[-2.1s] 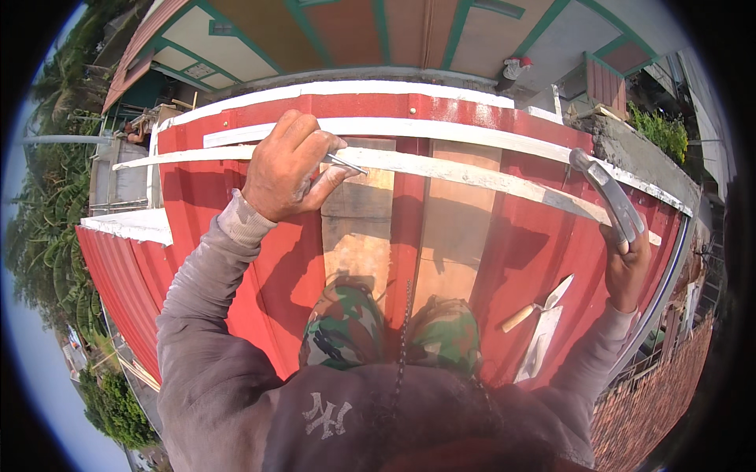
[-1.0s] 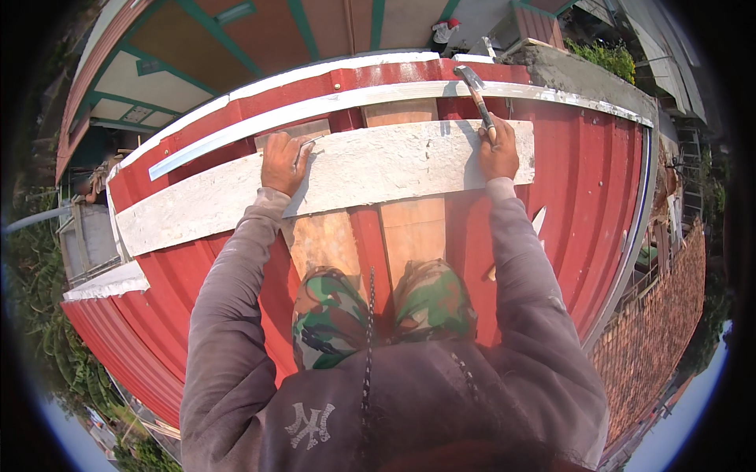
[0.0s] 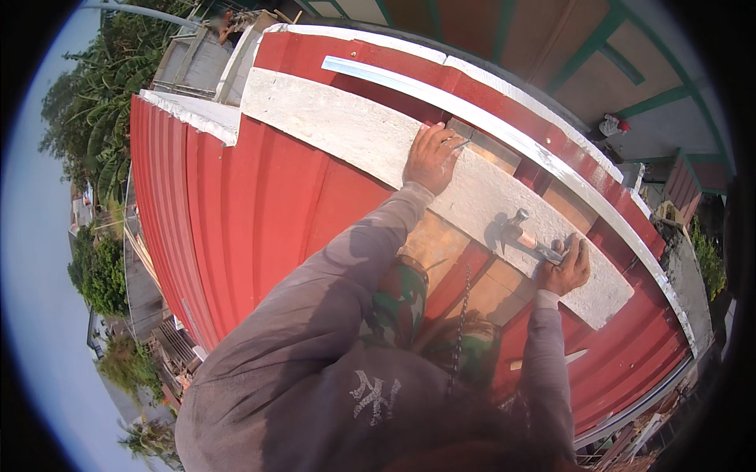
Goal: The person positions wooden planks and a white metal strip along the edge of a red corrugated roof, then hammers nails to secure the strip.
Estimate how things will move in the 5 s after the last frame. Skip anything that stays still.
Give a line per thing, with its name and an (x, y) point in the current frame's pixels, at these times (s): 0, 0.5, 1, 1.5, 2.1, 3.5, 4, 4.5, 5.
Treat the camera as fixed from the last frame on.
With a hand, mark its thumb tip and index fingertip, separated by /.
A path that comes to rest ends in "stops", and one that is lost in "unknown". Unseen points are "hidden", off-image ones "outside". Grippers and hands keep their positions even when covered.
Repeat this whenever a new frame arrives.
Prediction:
long white board: (449, 189) (454, 113) (549, 96) (583, 136) (580, 168) (507, 269) (500, 341) hidden (540, 445)
claw hammer: (532, 243) (531, 245) (527, 244) (525, 242) (526, 242) (535, 240) (506, 346) (530, 420) (509, 458)
metal nail: (461, 144) (460, 146) (455, 148) (450, 147) (451, 147) (348, 168) (441, 221) (580, 315) (562, 386)
left hand: (455, 153)/(459, 140) (454, 156)/(460, 143) (450, 155)/(456, 144) (448, 154)/(452, 143) (448, 152)/(452, 140) (360, 173)/(366, 165) (369, 170)/(378, 164) (570, 324)/(567, 333) (552, 392)/(548, 396)
right hand: (558, 242)/(575, 234) (559, 247)/(575, 238) (556, 246)/(572, 239) (551, 248)/(568, 240) (553, 245)/(569, 238) (564, 255)/(571, 246) (538, 347)/(548, 341) (519, 425)/(531, 422) (499, 445)/(487, 444)

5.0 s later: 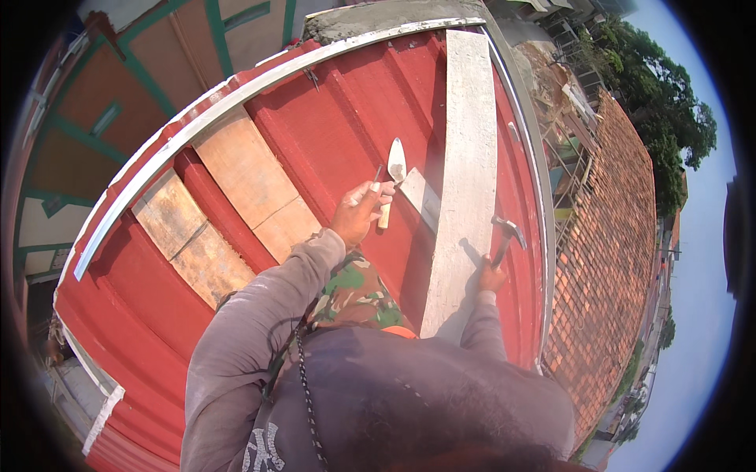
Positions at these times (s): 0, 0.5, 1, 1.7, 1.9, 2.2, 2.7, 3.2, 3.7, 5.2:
long white board: (467, 206) (466, 221) (463, 193) (443, 158) stops
claw hammer: (503, 245) (494, 253) (476, 247) (404, 167) (373, 148) (391, 132) (389, 140) stops
metal nail: (378, 173) (202, 230) (199, 261) (199, 250) (197, 255) (203, 257) (238, 230) (284, 203) (318, 120) (321, 126)
left hand: (377, 185)/(392, 191) (200, 239)/(199, 232) (200, 264)/(202, 265) (204, 257)/(207, 263) (198, 261)/(201, 267) (207, 262)/(209, 265) (240, 239)/(240, 239) (291, 206)/(286, 203) (241, 263)/(185, 268) (246, 259)/(192, 268)
right hand: (486, 256)/(484, 269) (471, 263)/(475, 273) (463, 256)/(471, 265) (400, 189)/(409, 192) (375, 165)/(385, 165) (389, 149)/(396, 152) (345, 186)/(352, 179) (289, 190)/(287, 195) (321, 128)/(323, 124) (261, 215)/(273, 179)

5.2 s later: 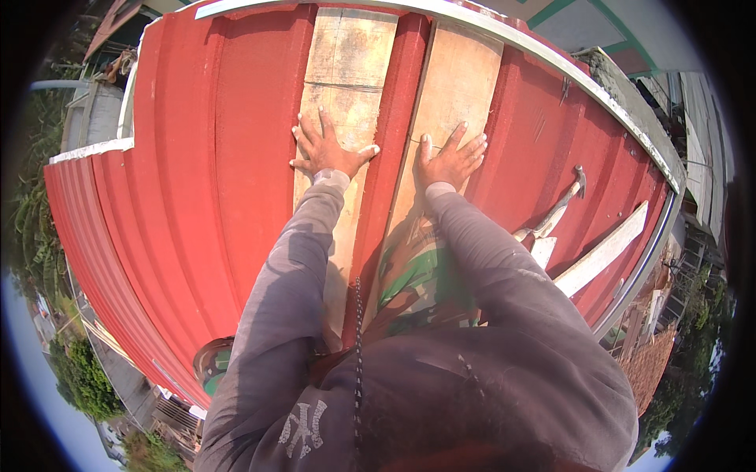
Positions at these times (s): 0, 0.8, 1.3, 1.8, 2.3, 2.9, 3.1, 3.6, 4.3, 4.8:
stained wooden plank: (338, 142) (338, 142) (338, 142) (334, 156) (339, 119) (345, 89) (347, 88) (343, 106) stops
left hand: (374, 155)/(318, 110) (360, 238)/(301, 207) (361, 243)/(302, 212) (356, 239)/(301, 212) (362, 203)/(304, 172) (359, 177)/(306, 132) (359, 181)/(304, 134) (361, 187)/(302, 151) (343, 184)/(322, 136) (341, 74)/(335, 55)

